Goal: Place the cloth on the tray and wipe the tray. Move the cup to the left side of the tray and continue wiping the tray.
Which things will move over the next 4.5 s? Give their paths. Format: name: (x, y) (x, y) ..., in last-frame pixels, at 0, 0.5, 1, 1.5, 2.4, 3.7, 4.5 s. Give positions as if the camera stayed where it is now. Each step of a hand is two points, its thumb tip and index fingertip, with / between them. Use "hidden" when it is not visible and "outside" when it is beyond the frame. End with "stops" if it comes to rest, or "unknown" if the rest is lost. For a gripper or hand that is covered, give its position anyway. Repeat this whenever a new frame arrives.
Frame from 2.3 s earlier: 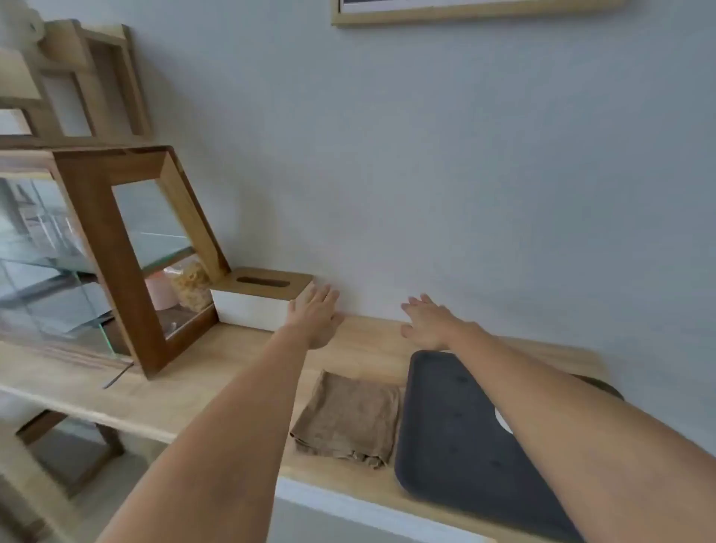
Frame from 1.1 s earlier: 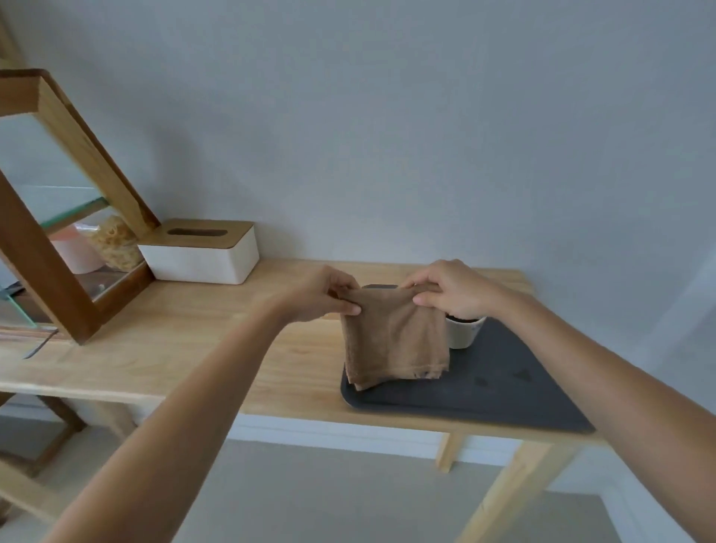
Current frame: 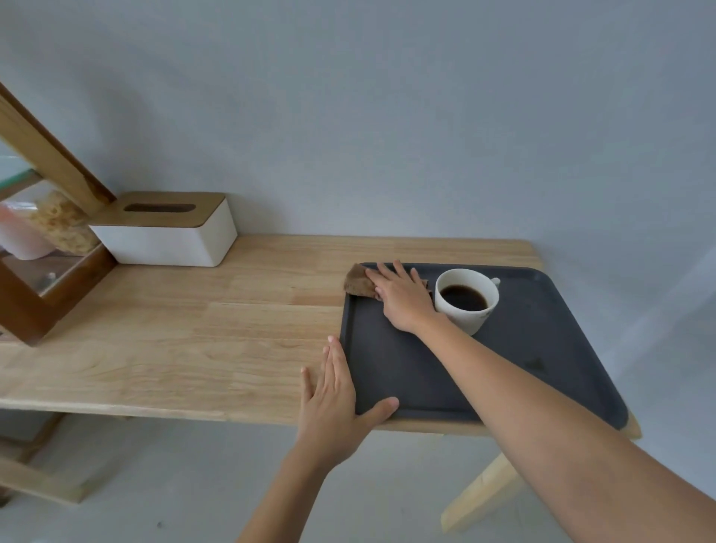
brown cloth: (371, 283) (366, 301) (370, 289) (391, 358) (508, 371) (508, 371) (495, 350)
white coffee cup: (465, 300) (465, 300) (465, 300) (465, 300) (465, 300) (388, 274) (379, 271)
left hand: (394, 393)/(327, 338) (393, 394)/(330, 336) (394, 396)/(334, 336) (400, 409)/(337, 336) (414, 372)/(352, 317) (393, 290)/(375, 259) (432, 380)/(392, 326)
right hand: (384, 290)/(370, 266) (386, 314)/(363, 284) (379, 299)/(374, 263) (420, 371)/(386, 338) (536, 338)/(520, 315) (411, 283)/(404, 264) (500, 354)/(473, 335)

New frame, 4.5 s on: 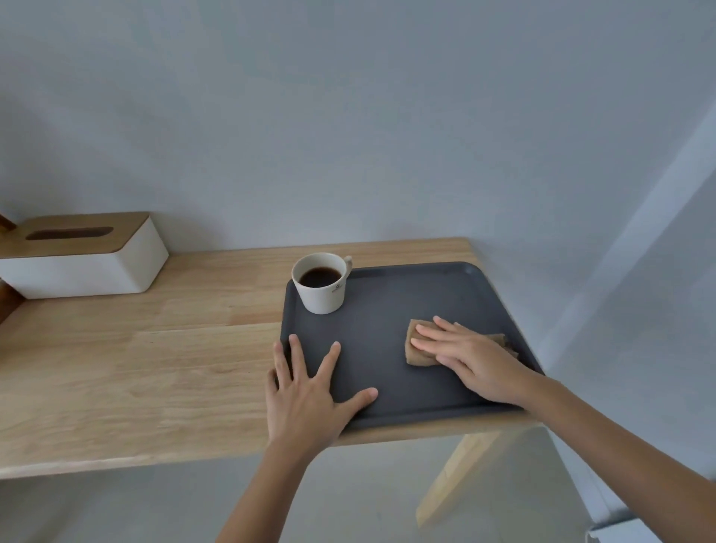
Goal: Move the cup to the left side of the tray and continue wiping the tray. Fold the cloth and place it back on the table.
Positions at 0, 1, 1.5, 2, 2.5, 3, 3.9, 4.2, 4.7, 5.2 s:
brown cloth: (443, 346) (459, 286) (440, 321) (432, 322) (437, 349) (430, 339) (365, 331) (281, 321) (201, 364) (216, 386)
left hand: (373, 389)/(333, 337) (370, 385)/(332, 337) (371, 387)/(334, 337) (373, 384)/(333, 337) (396, 356)/(391, 307) (411, 297)/(415, 276) (323, 327)/(329, 323) (230, 331)/(226, 338) (167, 392)/(173, 377) (202, 423)/(202, 357)
right hand: (440, 353)/(414, 337) (453, 297)/(459, 270) (450, 337)/(436, 295) (443, 339)/(421, 300) (462, 399)/(461, 355) (410, 363)/(421, 333) (313, 279)/(314, 274) (248, 272)/(252, 269) (258, 372)/(239, 361) (240, 417)/(245, 360)

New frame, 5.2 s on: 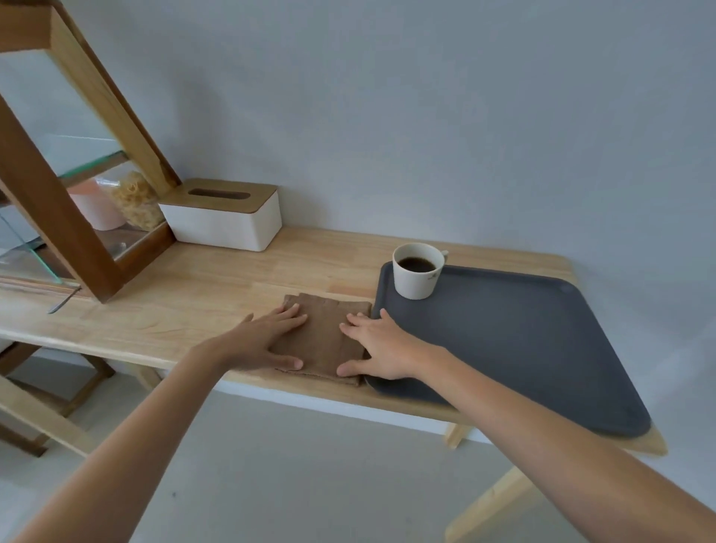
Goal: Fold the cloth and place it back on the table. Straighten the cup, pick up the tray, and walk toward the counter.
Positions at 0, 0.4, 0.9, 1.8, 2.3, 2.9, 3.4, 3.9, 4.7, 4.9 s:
white coffee cup: (417, 270) (417, 270) (441, 277) (496, 308) (496, 308) outside outside hidden hidden hidden
dark gray tray: (498, 341) (498, 341) (498, 341) (498, 341) (492, 344) outside outside hidden hidden hidden
left hand: (303, 365)/(306, 312) (390, 287)/(387, 259) (419, 276)/(429, 261) (419, 288)/(414, 266) (388, 295)/(387, 289) (590, 300)/(594, 284) outside outside outside outside
right hand: (337, 367)/(342, 323) (460, 280)/(446, 267) (474, 295)/(458, 280) (588, 332)/(580, 317) (625, 363)/(609, 341) outside unknown

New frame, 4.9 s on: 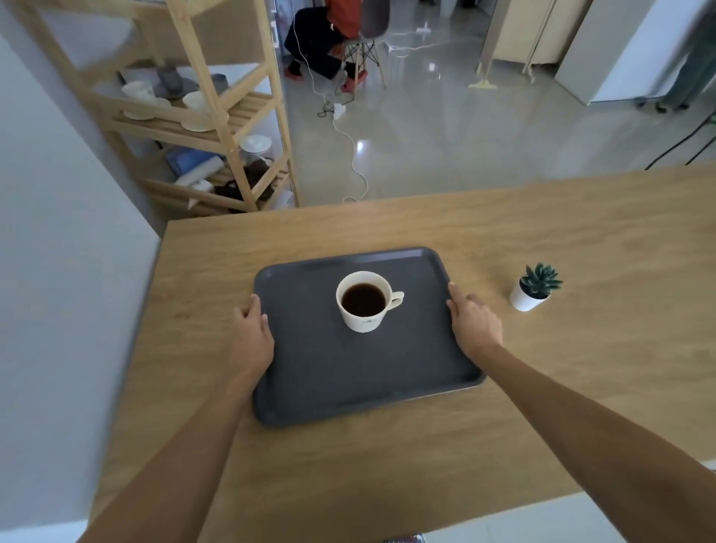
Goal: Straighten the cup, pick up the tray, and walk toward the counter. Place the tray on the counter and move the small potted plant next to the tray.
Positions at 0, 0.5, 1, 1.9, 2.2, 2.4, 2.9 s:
small succulent in white pot: (534, 288) (534, 288) (534, 288) (277, 199) (195, 228) (186, 230) (185, 225)
left hand: (263, 315)/(251, 297) (297, 298)/(282, 272) (515, 293)/(508, 282) (254, 198)/(273, 204) (174, 230)/(194, 232) (162, 230)/(180, 230) (167, 231)/(175, 233)
right hand: (452, 300)/(453, 285) (482, 290)/(479, 273) (564, 304)/(550, 291) (304, 202)/(293, 199) (220, 230)/(209, 227) (207, 235)/(202, 229) (207, 230)/(207, 222)

